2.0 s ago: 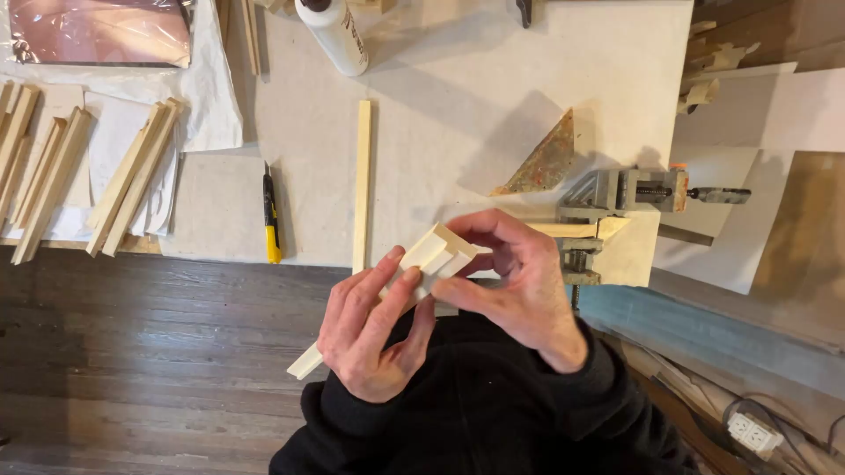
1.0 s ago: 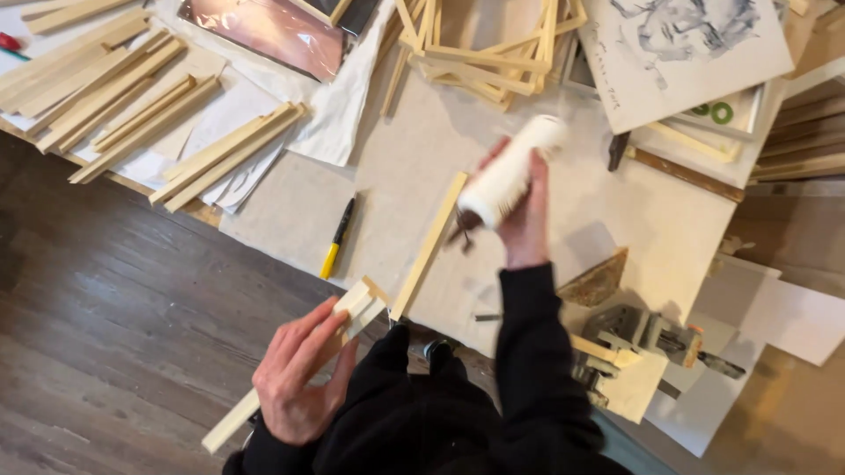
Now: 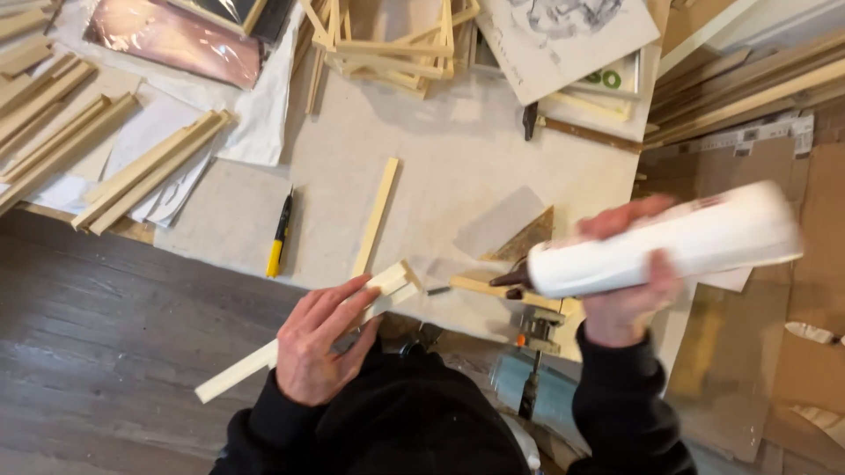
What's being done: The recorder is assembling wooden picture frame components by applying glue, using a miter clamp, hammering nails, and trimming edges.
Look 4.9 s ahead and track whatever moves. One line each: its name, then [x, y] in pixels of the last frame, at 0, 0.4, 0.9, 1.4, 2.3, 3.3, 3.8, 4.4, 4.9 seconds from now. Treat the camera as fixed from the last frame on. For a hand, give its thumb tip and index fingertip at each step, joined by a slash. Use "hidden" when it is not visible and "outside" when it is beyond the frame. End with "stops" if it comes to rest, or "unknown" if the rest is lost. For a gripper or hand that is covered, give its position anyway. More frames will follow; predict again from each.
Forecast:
white glue bottle: [660, 245] [662, 243] [659, 253] [660, 268] [660, 268] [657, 261] [651, 250] [445, 125] [418, 79]
long wooden frame strip: [304, 335] [343, 344] [347, 343] [348, 343] [351, 341] [351, 342] [350, 338] [276, 336] [245, 348]
short wooden frame strip: [363, 317] [395, 346] [394, 350] [394, 351] [396, 350] [397, 352] [395, 350] [326, 333] [291, 339]
left hand: [372, 320]/[373, 286] [415, 353]/[424, 314] [418, 363]/[428, 325] [418, 365]/[432, 327] [420, 365]/[437, 326] [422, 368]/[438, 330] [422, 366]/[437, 329] [353, 339]/[355, 298] [319, 344]/[315, 302]
right hand: [657, 251]/[641, 209] [706, 256]/[641, 220] [724, 281]/[654, 239] [741, 298]/[664, 254] [735, 294]/[663, 252] [714, 282]/[649, 247] [705, 266]/[644, 233] [446, 151]/[432, 101] [402, 113]/[399, 111]

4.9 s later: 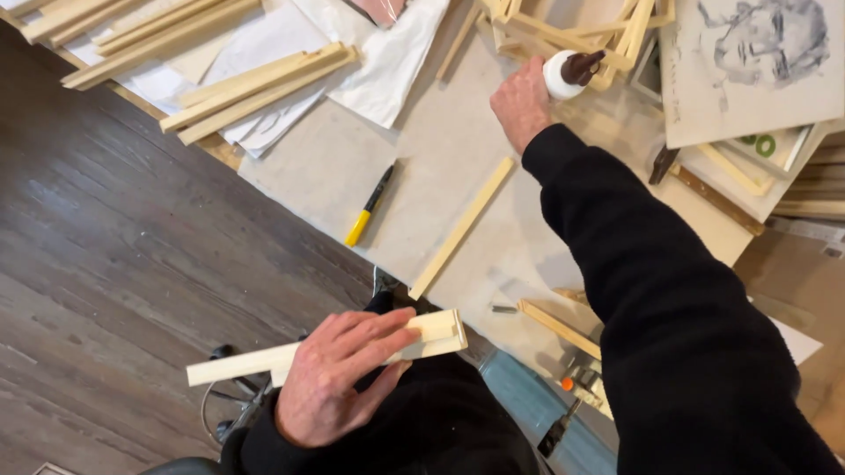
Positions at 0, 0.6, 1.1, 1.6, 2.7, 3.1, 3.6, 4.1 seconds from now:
white glue bottle: [560, 77] [526, 108] stops
long wooden frame strip: [323, 351] [438, 361] [501, 412] [517, 441] [526, 443] stops
short wooden frame strip: [372, 356] [470, 387] [524, 442] [542, 473] [551, 474] stops
left hand: [397, 369]/[410, 327] [482, 408]/[513, 376] [531, 461]/[574, 435] outside/[588, 467] outside/[603, 469] outside/[607, 459] outside/[609, 464] outside/[608, 466]
right hand: [526, 108]/[523, 104] [592, 422]/[571, 389] outside outside outside outside outside/[646, 474] outside

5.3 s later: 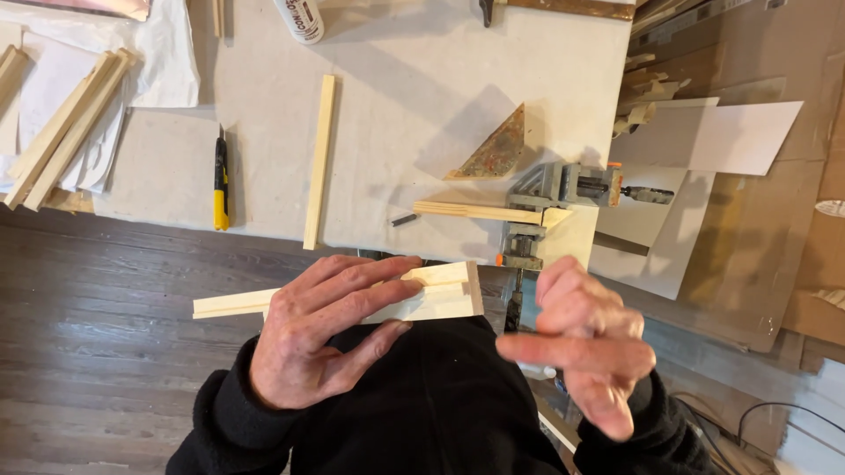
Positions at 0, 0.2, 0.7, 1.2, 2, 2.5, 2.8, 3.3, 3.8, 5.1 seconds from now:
long wooden frame strip: [330, 293] [339, 293] [353, 289] [373, 283] [428, 286] [509, 276] [534, 244] [513, 242] [500, 224] [568, 132]
short wooden frame strip: [374, 310] [379, 311] [381, 309] [387, 307] [445, 302] [521, 289] [531, 280] [525, 273] [514, 253] [495, 209]
left hand: [401, 328]/[411, 282] [406, 329]/[417, 284] [412, 321]/[425, 283] [429, 325]/[448, 289] [496, 310]/[511, 280] [579, 295]/[592, 270] [601, 325]/[604, 309] [570, 289]/[587, 272] [553, 265]/[572, 244] [527, 212]/[534, 195]
right hand: [612, 409]/[519, 348] [612, 390]/[509, 304] [662, 311]/[633, 293] [561, 291]/[535, 282] [628, 252]/[598, 246] [623, 253]/[625, 242] [577, 270]/[544, 235] [601, 218]/[606, 158] [599, 210]/[598, 152] [563, 123]/[585, 91]

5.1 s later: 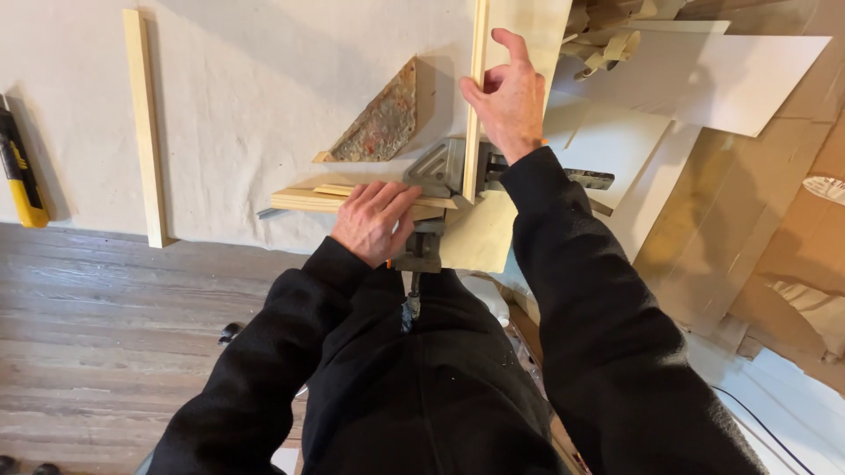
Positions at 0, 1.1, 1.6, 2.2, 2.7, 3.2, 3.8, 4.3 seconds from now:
short wooden frame strip: [383, 197] [391, 201] [391, 201] [391, 201] [391, 201] [391, 201] [364, 203] [365, 201]
paint-stained triangular plate: [382, 125] [441, 153] [449, 158] [449, 161] [447, 159] [437, 161] [425, 181] [423, 180]
left hand: [407, 210]/[414, 189] [414, 158]/[426, 121] [421, 164]/[435, 128] [421, 166]/[434, 132] [420, 160]/[433, 128] [412, 166]/[420, 132] [325, 220]/[348, 194] [324, 223]/[352, 193]
right hand: [468, 80]/[498, 32] [478, 100]/[506, 51] [482, 98]/[504, 56] [485, 96]/[507, 53] [482, 93]/[504, 52] [486, 94]/[498, 51] [434, 211]/[404, 153] [434, 205]/[402, 156]

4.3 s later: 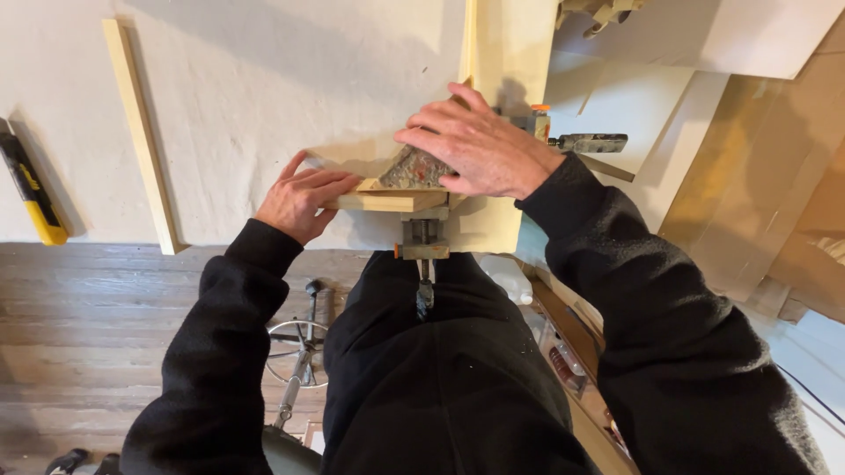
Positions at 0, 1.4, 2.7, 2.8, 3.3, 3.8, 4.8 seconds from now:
long wooden frame strip: [470, 66] [452, 81] stops
paint-stained triangular plate: [425, 158] [434, 149] [417, 128] [416, 127] [420, 131] stops
metal miter clamp: [442, 198] [442, 198] [442, 198] [442, 198] [449, 156] stops
left hand: [330, 211]/[356, 178] [333, 216]/[347, 182] [396, 206]/[410, 195] [397, 204]/[407, 195] [401, 203]/[407, 195] [408, 209]/[407, 195] [411, 209]/[409, 196]
right hand: [439, 184]/[403, 134] [480, 127]/[473, 97] [483, 211]/[487, 195] [468, 262]/[474, 248] [404, 301]/[414, 293] [406, 302]/[418, 292] [417, 296]/[402, 295]

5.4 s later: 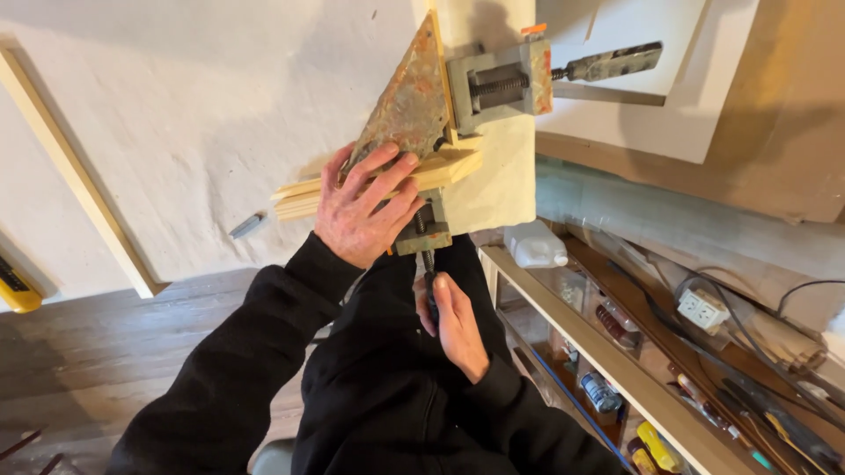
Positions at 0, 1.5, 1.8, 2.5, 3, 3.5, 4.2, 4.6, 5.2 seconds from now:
long wooden frame strip: [437, 33] [438, 17] [436, 18] [428, 22] stops
left hand: [414, 202]/[410, 186] [438, 196]/[450, 150] [438, 195]/[449, 157] [444, 196]/[448, 163] [440, 194]/[442, 163] [442, 197]/[447, 160] [441, 195]/[442, 159] stops
right hand: [442, 280]/[418, 298] outside outside outside [570, 109]/[571, 74] [566, 79]/[558, 81] [584, 80]/[573, 76] [583, 102]/[570, 66] [539, 115]/[558, 90]

